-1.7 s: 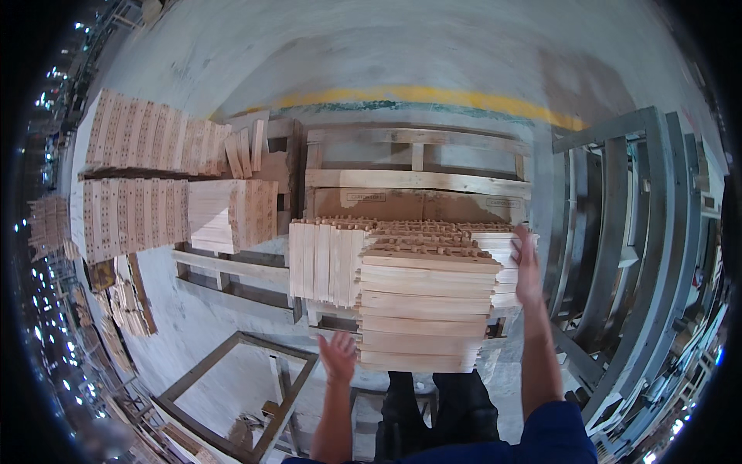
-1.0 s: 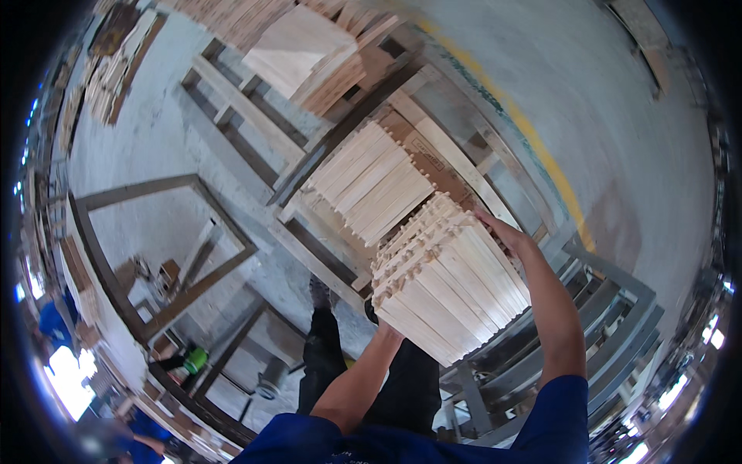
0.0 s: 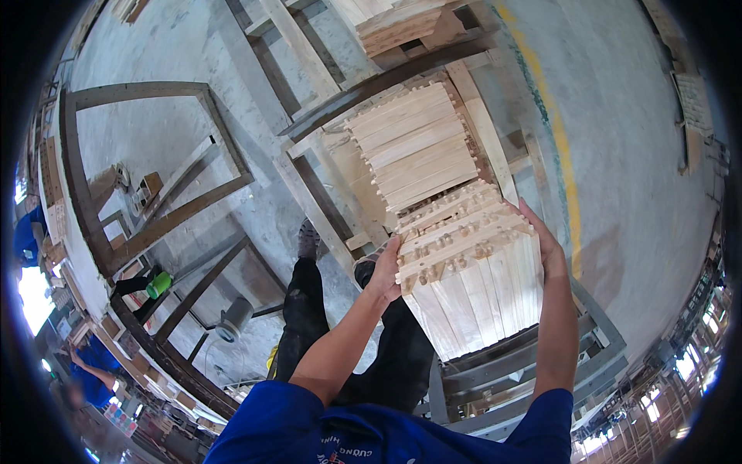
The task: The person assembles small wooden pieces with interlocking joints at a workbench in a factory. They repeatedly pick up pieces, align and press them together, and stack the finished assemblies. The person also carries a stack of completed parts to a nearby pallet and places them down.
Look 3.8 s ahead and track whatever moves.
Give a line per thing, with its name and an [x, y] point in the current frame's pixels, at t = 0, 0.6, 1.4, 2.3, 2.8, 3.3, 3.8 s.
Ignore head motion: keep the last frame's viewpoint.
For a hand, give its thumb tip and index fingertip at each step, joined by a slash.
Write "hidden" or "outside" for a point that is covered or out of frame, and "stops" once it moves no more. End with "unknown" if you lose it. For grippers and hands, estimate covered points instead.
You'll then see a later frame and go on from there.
left hand: [398, 234]/[420, 235] [460, 197]/[456, 211] [419, 208]/[420, 204] [549, 276]/[560, 247] [531, 274]/[544, 256] [502, 159]/[470, 161] [469, 157]/[456, 160]
right hand: [521, 198]/[496, 202] [515, 182]/[492, 191] [564, 312]/[545, 292] [430, 325]/[416, 292] [436, 309]/[440, 283] [521, 302]/[507, 279] [515, 294]/[500, 273]

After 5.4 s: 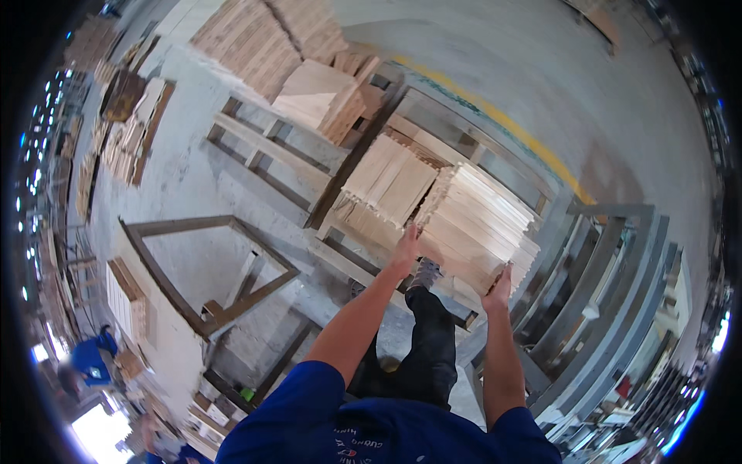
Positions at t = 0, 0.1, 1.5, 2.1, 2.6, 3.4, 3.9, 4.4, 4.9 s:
left hand: [408, 221]/[415, 222] [412, 220]/[420, 223] [296, 346]/[304, 348] [308, 378]/[316, 377] [367, 413]/[371, 408] outside/[362, 458] outside/[368, 463] outside outside
right hand: [509, 259]/[490, 255] [512, 257]/[492, 254] [439, 344]/[439, 343] [442, 352]/[443, 347] [487, 390]/[490, 381] [469, 385]/[470, 373] [458, 377]/[455, 370] [438, 390]/[437, 386] [436, 425]/[435, 418]

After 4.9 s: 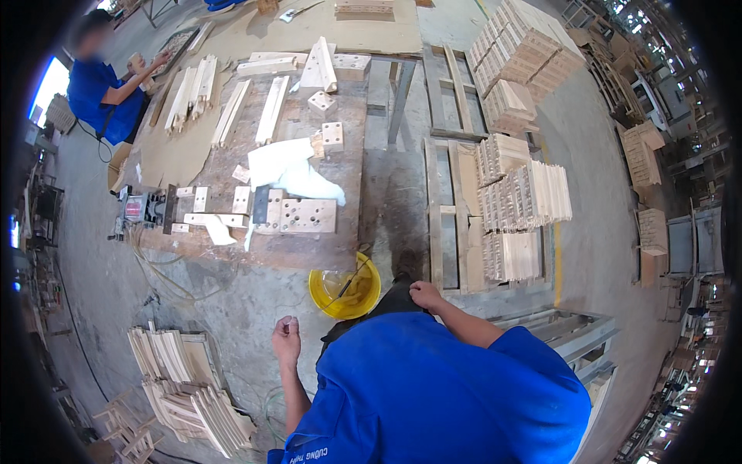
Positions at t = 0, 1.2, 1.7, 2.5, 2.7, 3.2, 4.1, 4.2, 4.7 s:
wooden piece with dowel ends: hidden hidden hidden [173, 90] [173, 90] [167, 93] [160, 105] [158, 123] [171, 173]
left hand: [294, 315]/[294, 317] [216, 325]/[219, 327] [191, 327]/[196, 328] [155, 240]/[162, 237] [168, 209]/[174, 205] [178, 126]/[174, 125] [169, 142]/[182, 132] [170, 164]/[184, 149] [199, 222]/[211, 214]
right hand: [411, 289]/[410, 286] [324, 321]/[327, 316] [263, 298]/[270, 291] [194, 242]/[197, 234] [208, 216]/[212, 209] [240, 209]/[245, 206] [213, 167]/[222, 165] [192, 152]/[203, 147] [202, 199]/[205, 176]

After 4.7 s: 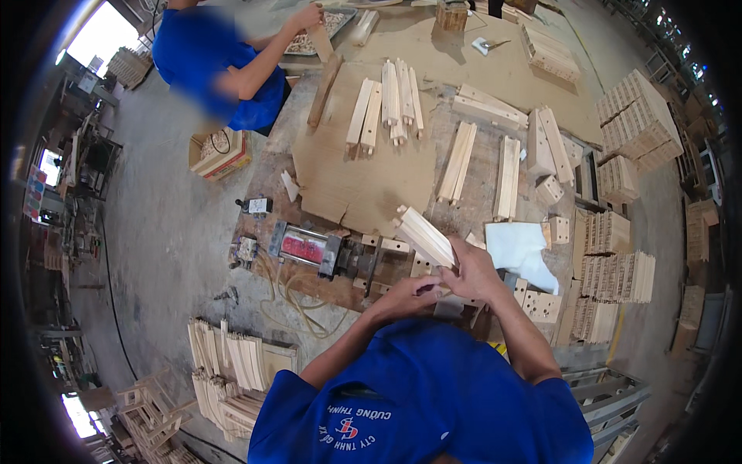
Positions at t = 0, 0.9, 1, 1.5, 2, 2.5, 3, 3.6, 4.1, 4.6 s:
wooden piece with dowel ends: [428, 238] [434, 277] [438, 276] [443, 277] [444, 278] [446, 278] [449, 279] [447, 281] [446, 273] [442, 275]
left hand: [436, 296]/[440, 282] [337, 264]/[335, 254] [332, 256]/[332, 245] [297, 259]/[295, 252] [238, 259]/[229, 266] [234, 245]/[233, 262] [234, 243]/[236, 256] [236, 245]/[232, 260] [227, 248]/[242, 256] [353, 232]/[337, 213]
right hand: [447, 272]/[448, 242] [432, 289]/[438, 259] [423, 286]/[432, 256] [431, 293]/[444, 264] [436, 300]/[445, 260] [434, 299]/[443, 263] [434, 301]/[444, 263] [433, 299]/[441, 263] [438, 299]/[450, 255] [457, 315]/[463, 281]

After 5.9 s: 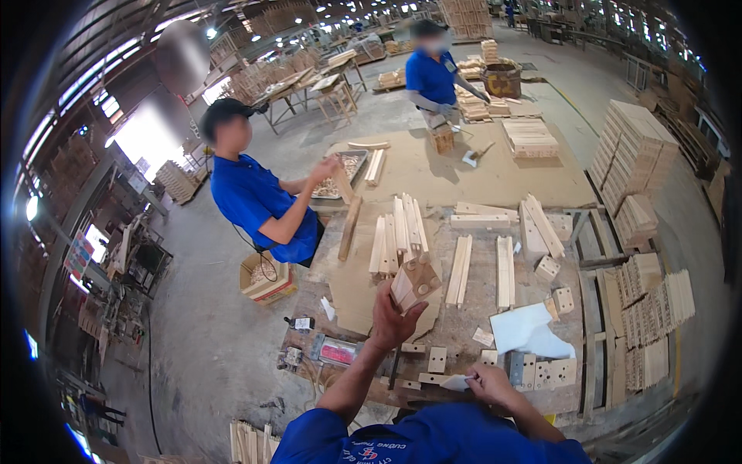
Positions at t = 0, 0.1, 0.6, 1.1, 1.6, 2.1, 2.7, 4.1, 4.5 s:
wooden piece with dowel ends: [414, 283] [405, 281] [419, 296] [420, 320] [443, 310] [442, 315] [446, 311] [431, 289] [417, 282]
small white wiping cloth: [457, 382] [457, 383] [485, 284] [439, 301] [521, 270] [479, 313] [489, 292] [484, 354] [454, 383]
left hand: [425, 306]/[396, 280] [420, 304]/[390, 280] [427, 317]/[402, 296] [430, 326]/[408, 305] [439, 335]/[418, 315] [436, 335]/[418, 315] [443, 336]/[423, 315] [415, 271]/[435, 274] [429, 287]/[427, 286]
right hand: [467, 381]/[471, 375] [464, 383]/[468, 376] [504, 289]/[508, 277] [448, 318]/[457, 289] [509, 290]/[511, 286] [484, 322]/[488, 311] [493, 308]/[499, 299] [488, 361]/[489, 353] [467, 387]/[467, 377]

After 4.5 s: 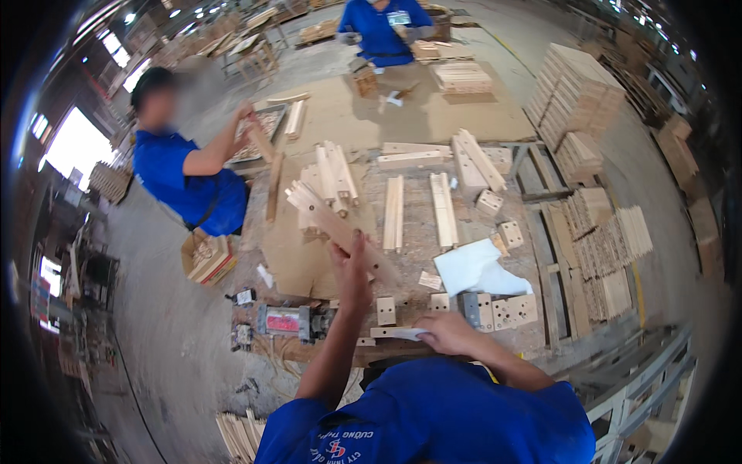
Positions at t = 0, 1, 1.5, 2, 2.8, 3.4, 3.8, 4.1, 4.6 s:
wooden piece with dowel ends: [342, 233] [414, 217] [407, 182] [405, 183] [410, 179] stops
small white wiping cloth: [407, 334] [397, 345] [397, 345] [397, 345] hidden hidden hidden hidden hidden
wooden piece with dowel ends: [313, 199] [313, 199] [313, 199] [313, 199] [313, 199] [307, 196] [304, 198] [305, 207] [361, 263]
left hand: [356, 237]/[354, 235] [401, 252]/[400, 246] [370, 267]/[373, 266] [343, 238]/[343, 238] [325, 210]/[304, 203] [309, 225]/[295, 212] [305, 221]/[294, 218] [317, 230]/[308, 234] [377, 298]/[381, 300]
right hand: [421, 337]/[417, 326] [441, 234]/[435, 209] [428, 193]/[420, 172] [427, 195]/[419, 175] [422, 268]/[422, 247] [429, 279]/[428, 266] [423, 289]/[420, 276] [425, 291]/[423, 280] [367, 274]/[364, 266]

